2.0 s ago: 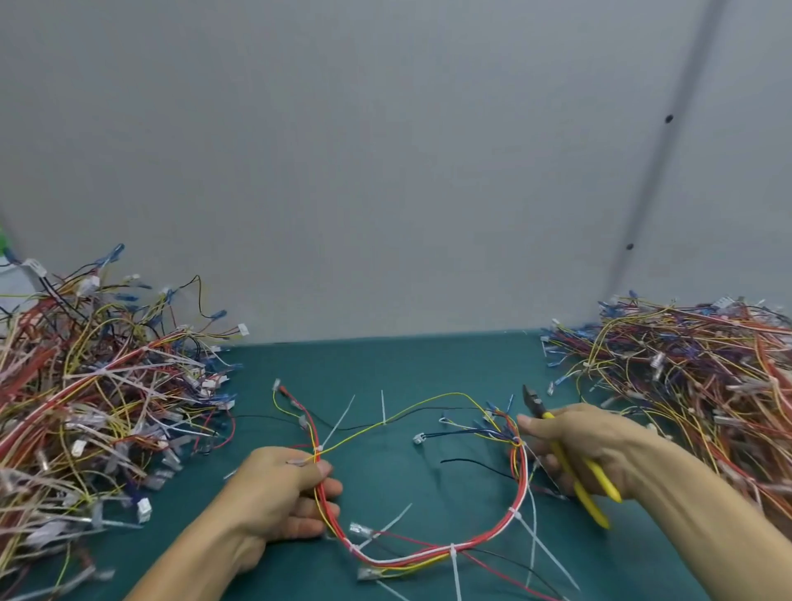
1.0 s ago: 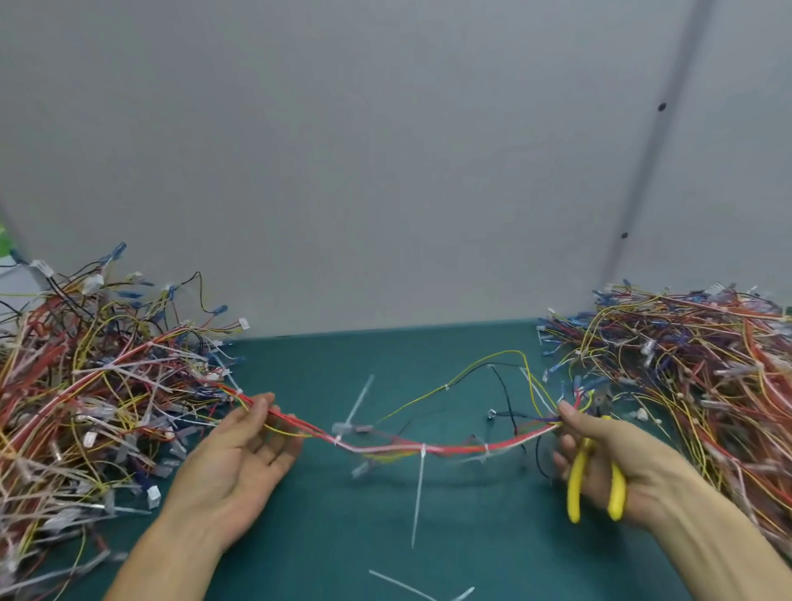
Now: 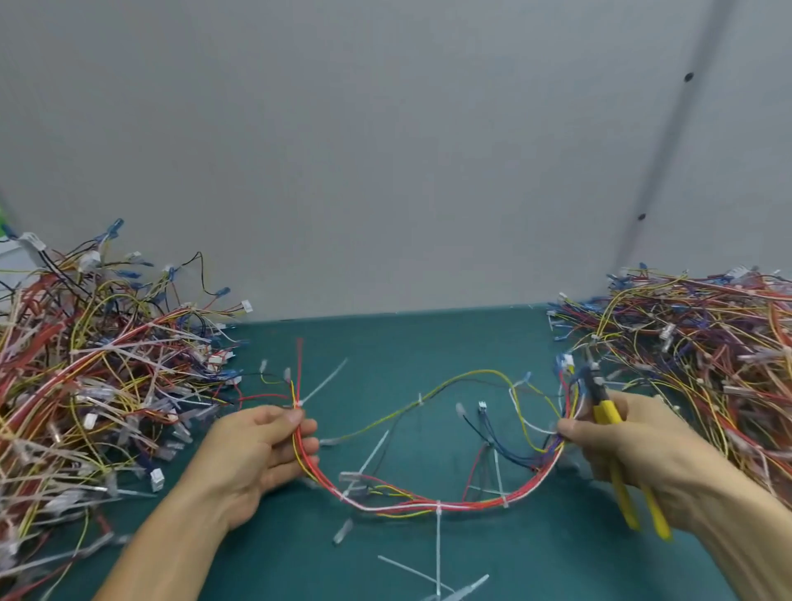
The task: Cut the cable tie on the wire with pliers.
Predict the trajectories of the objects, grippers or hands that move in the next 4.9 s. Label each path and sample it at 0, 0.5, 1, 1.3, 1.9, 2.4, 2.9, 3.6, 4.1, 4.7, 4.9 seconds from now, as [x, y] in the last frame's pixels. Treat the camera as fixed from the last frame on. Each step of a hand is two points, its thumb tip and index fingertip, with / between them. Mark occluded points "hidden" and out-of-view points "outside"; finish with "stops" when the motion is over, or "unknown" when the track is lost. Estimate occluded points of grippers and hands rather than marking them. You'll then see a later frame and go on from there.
multicolored wire harness: [438, 507] [449, 524] [442, 509] [436, 503] [442, 513] [436, 516] [435, 513] [444, 456] [446, 481] [409, 484] [404, 492]
yellow-handled cutting pliers: [616, 436] [616, 438] [613, 445] [619, 438] [427, 404] [454, 364] [608, 402] [578, 438] [586, 443] [614, 466] [596, 461]
left hand: [304, 413]/[308, 417] [314, 423]/[317, 418] [295, 436]/[291, 443] [288, 439]/[264, 433] [293, 452]/[297, 444] [305, 457]/[315, 446] [420, 448]/[414, 443] [408, 461]/[449, 458] [437, 483]/[456, 471] [515, 484]/[541, 478] [527, 491]/[534, 488]
right hand: [552, 431]/[579, 426] [559, 442]/[586, 441] [557, 448]/[583, 457] [564, 447]/[613, 464] [432, 405]/[424, 401] [451, 367]/[455, 361] [603, 430]/[565, 409] [544, 451]/[561, 450] [548, 449]/[543, 430] [595, 495]/[574, 417] [587, 484]/[573, 435]

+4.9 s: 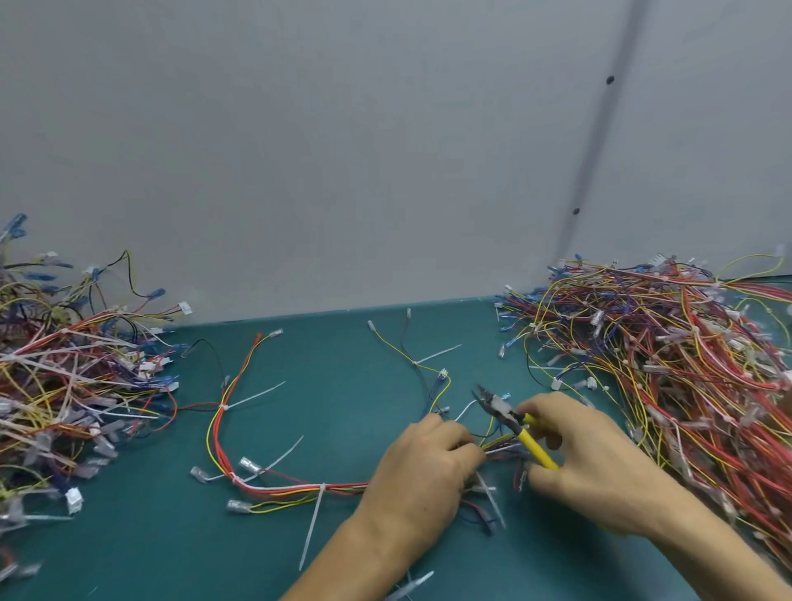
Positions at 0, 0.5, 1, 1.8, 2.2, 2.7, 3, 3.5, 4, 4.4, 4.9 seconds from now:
multicolored wire harness: [346, 488] [329, 494] [330, 494] [332, 493] [332, 492] [331, 493] [315, 487] [315, 487] [284, 490] [305, 492] [300, 494]
yellow-handled cutting pliers: [530, 442] [532, 453] [537, 463] [536, 465] [535, 470] [532, 472] [531, 459] [502, 461] [499, 482] [494, 481] [503, 501]
left hand: [468, 477]/[475, 473] [450, 433]/[454, 437] [455, 436]/[459, 437] [456, 439]/[463, 442] [458, 439]/[463, 448] [463, 438]/[462, 448] [425, 409]/[429, 403] [388, 430]/[410, 436] [417, 490]/[433, 480] [445, 513]/[443, 488] [432, 462]/[436, 465]
right hand: [522, 465]/[509, 419] [527, 453]/[496, 406] [536, 455]/[497, 421] [533, 458]/[490, 418] [532, 461]/[487, 421] [531, 466]/[494, 438] [518, 456]/[498, 425] [528, 487]/[511, 461] [495, 477]/[485, 450] [496, 478]/[486, 457] [556, 550]/[533, 511]

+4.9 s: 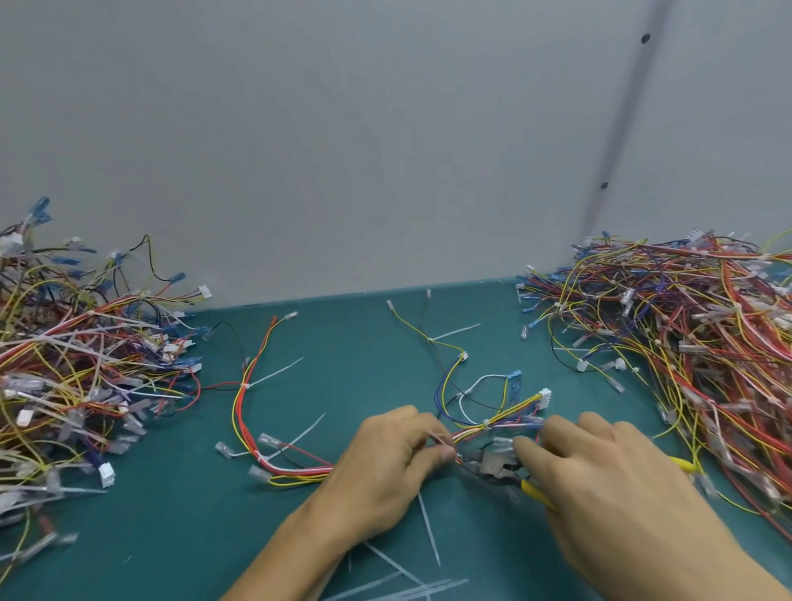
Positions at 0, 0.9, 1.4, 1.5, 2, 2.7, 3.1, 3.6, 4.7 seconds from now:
multicolored wire harness: [322, 472] [314, 473] [314, 473] [314, 473] [394, 471] [406, 465] [399, 478] [397, 479] [351, 480]
yellow-handled cutting pliers: [528, 483] [515, 484] [503, 482] [504, 482] [513, 478] [469, 461] [485, 482] [477, 484] [463, 469]
small bunch of white cable tie tails: hidden hidden hidden hidden [393, 382] [394, 414] [395, 431] [397, 431] [338, 379]
left hand: [455, 442]/[458, 446] [452, 438]/[451, 449] [452, 439]/[453, 449] [452, 438]/[453, 450] [410, 402]/[420, 423] [431, 468]/[418, 456] [411, 445]/[401, 461] [409, 445]/[402, 464] [349, 391]/[358, 414]
right hand: [584, 533]/[560, 493] [581, 528]/[555, 497] [554, 484]/[541, 499] [551, 502]/[546, 513] [524, 480]/[517, 458] [474, 455]/[471, 440] [484, 477]/[482, 464] [479, 475]/[473, 460] [452, 472]/[460, 461]

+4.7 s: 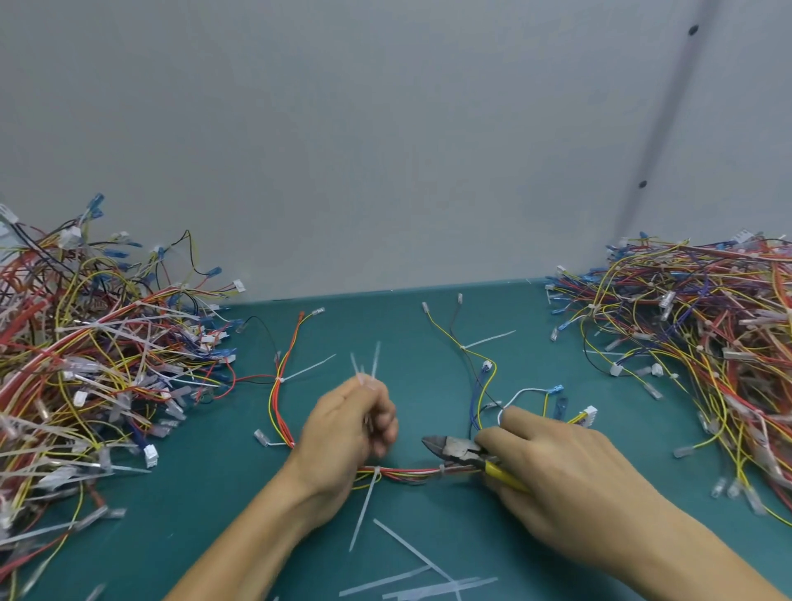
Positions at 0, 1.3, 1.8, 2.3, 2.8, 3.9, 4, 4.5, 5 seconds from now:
multicolored wire harness: [381, 472] [395, 483] [395, 483] [395, 487] [390, 486] [473, 475] [477, 464] [453, 466] [453, 478]
yellow-handled cutting pliers: [493, 467] [474, 499] [474, 495] [467, 494] [457, 499] [509, 456] [513, 450] [467, 499] [466, 515]
small bunch of white cable tie tails: [369, 373] [378, 443] [380, 441] [385, 444] [296, 383] [384, 479] [387, 482] [385, 470] [366, 449]
left hand: [379, 385]/[388, 408] [402, 455]/[397, 468] [402, 455]/[398, 468] [404, 456]/[396, 471] [314, 393]/[321, 404] [427, 504]/[359, 483] [426, 519]/[389, 479] [380, 475]/[373, 476] [402, 454]/[395, 465]
right hand: [481, 469]/[489, 460] [499, 531]/[504, 510] [512, 521]/[502, 505] [510, 477]/[498, 494] [460, 506]/[452, 492] [498, 452]/[510, 440] [503, 445]/[514, 433] [462, 511]/[441, 468] [460, 522]/[456, 493]

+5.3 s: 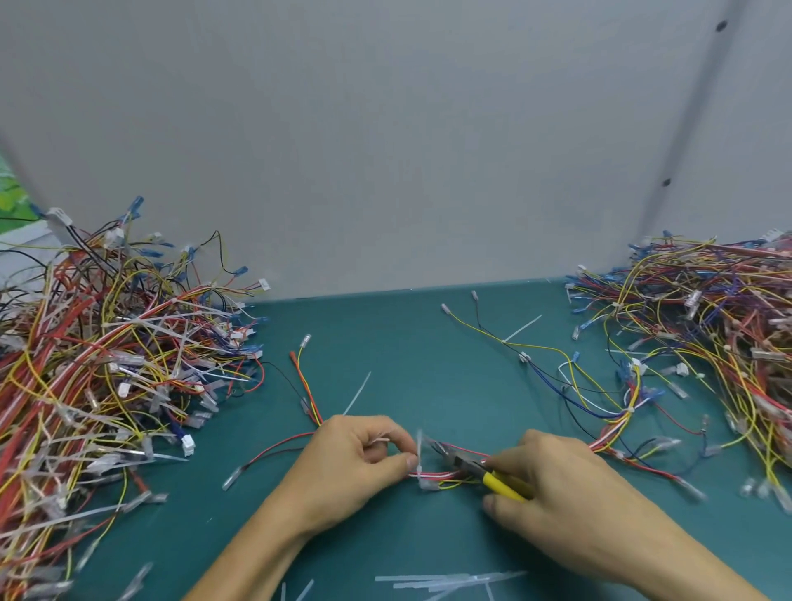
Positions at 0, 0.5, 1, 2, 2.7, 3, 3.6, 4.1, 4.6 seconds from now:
multicolored wire harness: [470, 475] [469, 473] [467, 473] [453, 480] [534, 485] [531, 485] [519, 491] [522, 495] [532, 502]
yellow-handled cutting pliers: [491, 480] [484, 498] [480, 497] [468, 476] [399, 471] [394, 472] [387, 474] [386, 473] [497, 317]
small bunch of white cable tie tails: [381, 441] [390, 441] [391, 440] [340, 348] [307, 405] [309, 407] [309, 407] [310, 405] [299, 376]
left hand: [416, 453]/[413, 456] [416, 449]/[413, 460] [421, 450]/[416, 459] [354, 372]/[349, 366] [353, 413]/[342, 422] [353, 416]/[339, 429] [352, 416]/[338, 430] [360, 413]/[341, 427] [315, 379]/[324, 401]
right hand: [482, 489]/[502, 483] [484, 501]/[473, 479] [483, 494]/[482, 479] [449, 482]/[460, 454] [381, 469]/[409, 473] [377, 469]/[407, 474] [378, 466]/[400, 475] [389, 464]/[401, 469] [508, 325]/[505, 315]

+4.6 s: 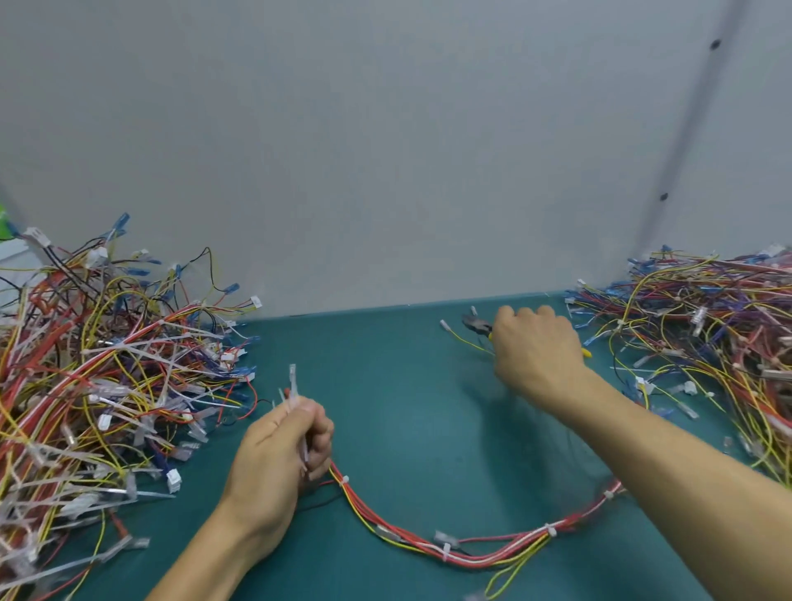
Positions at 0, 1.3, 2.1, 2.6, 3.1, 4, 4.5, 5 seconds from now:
multicolored wire harness: [544, 533] [527, 576] [566, 571] [567, 571] [567, 572] [567, 573] [567, 573] [513, 536]
yellow-handled cutting pliers: [501, 335] [455, 493] [521, 472] [514, 471] [510, 468] [543, 417] [573, 506] [529, 525]
small bunch of white cable tie tails: [296, 403] [430, 410] [409, 425] [408, 427] [410, 430] [436, 387] outside hidden
left hand: [313, 404]/[323, 430] [461, 430]/[449, 449] [438, 439]/[443, 446] [438, 442]/[443, 451] [439, 443]/[445, 454] [432, 410]/[456, 421] outside outside
right hand: [513, 343]/[509, 333] [460, 443]/[468, 464] [542, 479]/[536, 476] [520, 464]/[493, 448] [523, 455]/[519, 458] [539, 416]/[526, 404] [552, 525]/[569, 516] [511, 525]/[506, 495]

